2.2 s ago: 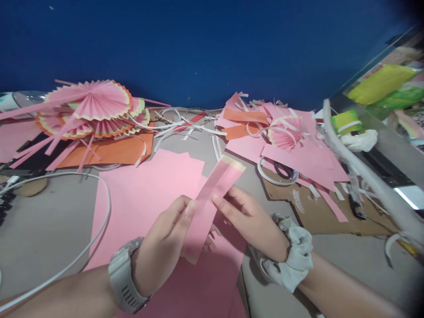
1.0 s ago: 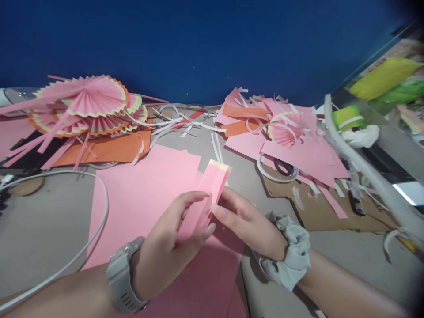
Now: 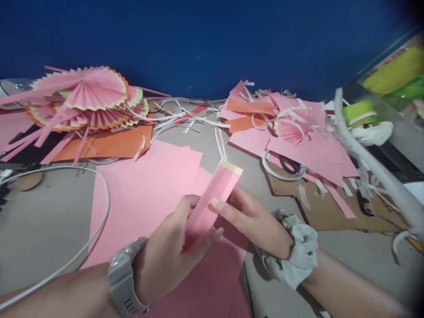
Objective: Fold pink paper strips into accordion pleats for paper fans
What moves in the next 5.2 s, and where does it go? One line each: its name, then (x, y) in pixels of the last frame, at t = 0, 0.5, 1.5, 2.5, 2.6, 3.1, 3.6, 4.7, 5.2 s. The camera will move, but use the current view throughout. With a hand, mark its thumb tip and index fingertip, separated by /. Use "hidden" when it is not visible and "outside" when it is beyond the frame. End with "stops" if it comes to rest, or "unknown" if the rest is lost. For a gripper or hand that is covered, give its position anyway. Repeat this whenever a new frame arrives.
left hand: (215, 227)/(208, 210) (208, 210)/(212, 222) (208, 207)/(211, 226) (206, 217)/(212, 236) (210, 220)/(215, 236) (205, 206)/(206, 227) (205, 210)/(208, 235) (217, 225)/(212, 240) (224, 234)/(224, 273)
right hand: (212, 200)/(207, 197) (211, 200)/(211, 218) (209, 208)/(204, 217) (209, 216)/(204, 224) (211, 214)/(201, 220) (210, 206)/(209, 213) (210, 212)/(204, 201) (217, 203)/(213, 206) (216, 207)/(214, 210)

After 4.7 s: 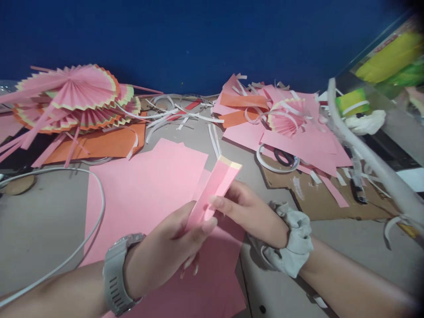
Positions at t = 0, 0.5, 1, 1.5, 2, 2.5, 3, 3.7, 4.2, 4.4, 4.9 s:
folded pink paper strip with yellow ends: (207, 205) (207, 207) (210, 203) (211, 200) (221, 185) (218, 183) (212, 183) (209, 179) (207, 184) (209, 182) (203, 185)
left hand: (210, 220)/(206, 235) (217, 228)/(218, 265) (221, 229)/(218, 239) (218, 227)/(214, 234) (199, 210)/(212, 196) (203, 210)/(216, 235) (196, 205)/(205, 243) (201, 204)/(200, 230) (199, 205)/(200, 235) (201, 207)/(198, 234) (200, 219)/(199, 245)
right hand: (209, 197)/(206, 201) (207, 201)/(206, 205) (217, 185)/(215, 194) (221, 177)/(222, 189) (244, 155)/(239, 148) (209, 200)/(210, 197) (203, 210)/(200, 204) (203, 206)/(199, 204) (208, 203)/(215, 218) (204, 204)/(205, 222) (200, 206)/(204, 217)

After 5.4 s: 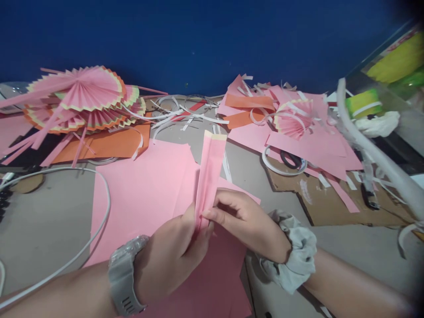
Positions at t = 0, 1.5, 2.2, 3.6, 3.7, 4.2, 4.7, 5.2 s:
folded pink paper strip with yellow ends: (208, 184) (226, 180) (225, 183) (213, 179) (216, 178) (221, 176) (218, 178) (221, 173)
left hand: (205, 226)/(199, 245) (214, 217)/(214, 228) (217, 220)/(210, 254) (213, 220)/(226, 241) (213, 218)/(226, 243) (215, 216)/(223, 238) (209, 218)/(209, 244) (208, 213)/(213, 239)
right hand: (203, 211)/(207, 222) (215, 190)/(218, 200) (213, 198)/(214, 194) (212, 200)/(222, 209) (213, 199)/(224, 208) (215, 194)/(225, 205) (214, 195)/(225, 206) (213, 195)/(225, 197)

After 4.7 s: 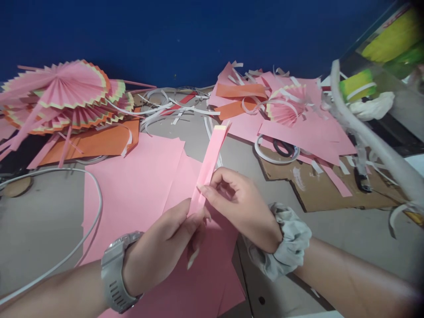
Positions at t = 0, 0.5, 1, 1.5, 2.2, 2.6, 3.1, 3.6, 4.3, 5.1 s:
folded pink paper strip with yellow ends: (207, 170) (210, 165) (211, 166) (209, 166) (205, 167) (211, 165) (218, 166) (223, 165) (223, 163) (226, 163)
left hand: (200, 211)/(199, 236) (198, 205)/(204, 231) (196, 206)/(198, 233) (205, 210)/(197, 234) (208, 207)/(211, 227) (202, 200)/(206, 222) (203, 207)/(213, 232) (202, 205)/(214, 219) (208, 208)/(211, 209) (201, 203)/(205, 217)
right hand: (203, 188)/(214, 197) (202, 187)/(214, 189) (203, 184)/(217, 190) (203, 186)/(218, 190) (201, 189)/(216, 187) (199, 189)/(207, 184) (194, 201)/(200, 202) (201, 185)/(207, 192) (202, 181)/(206, 185) (198, 190)/(202, 197)

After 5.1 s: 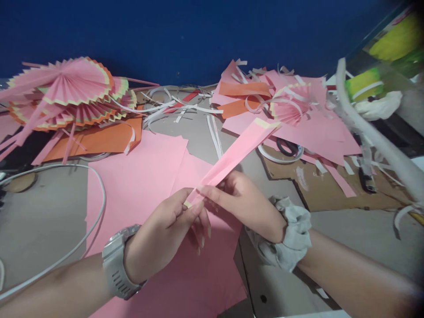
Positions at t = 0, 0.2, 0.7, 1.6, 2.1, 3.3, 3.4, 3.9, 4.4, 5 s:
folded pink paper strip with yellow ends: (229, 161) (235, 163) (244, 163) (242, 165) (220, 174) (208, 178) (209, 179) (208, 184) (208, 186) (213, 182)
left hand: (204, 200)/(207, 214) (203, 200)/(202, 206) (205, 201)/(214, 217) (201, 202)/(207, 229) (204, 205)/(211, 226) (203, 197)/(211, 216) (203, 195)/(212, 214) (201, 196)/(207, 216) (203, 195)/(211, 216) (205, 206)/(202, 227)
right hand: (201, 188)/(205, 195) (201, 192)/(204, 202) (202, 195)/(207, 207) (206, 187)/(216, 210) (198, 193)/(212, 222) (203, 178)/(212, 211) (203, 179)/(212, 210) (200, 184)/(208, 208) (203, 182)/(218, 210) (210, 173)/(222, 195)

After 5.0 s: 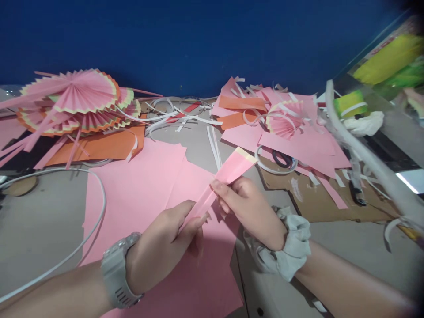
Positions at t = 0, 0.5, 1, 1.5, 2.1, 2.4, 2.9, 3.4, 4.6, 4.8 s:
folded pink paper strip with yellow ends: (213, 192) (212, 186) (211, 188) (214, 186) (219, 183) (219, 182) (217, 182) (209, 201) (191, 213) (193, 210)
left hand: (205, 215)/(201, 236) (203, 214)/(199, 233) (204, 212)/(204, 228) (203, 207)/(205, 226) (206, 208)/(210, 225) (206, 207)/(210, 226) (205, 209)/(213, 224) (212, 220)/(216, 232) (199, 203)/(209, 229) (200, 204)/(207, 230)
right hand: (210, 183)/(221, 204) (204, 190)/(208, 207) (202, 194)/(208, 205) (198, 200)/(205, 216) (214, 181)/(221, 217) (215, 179)/(227, 213) (216, 178)/(228, 208) (207, 194)/(210, 199) (210, 189)/(215, 206) (213, 188)/(213, 196)

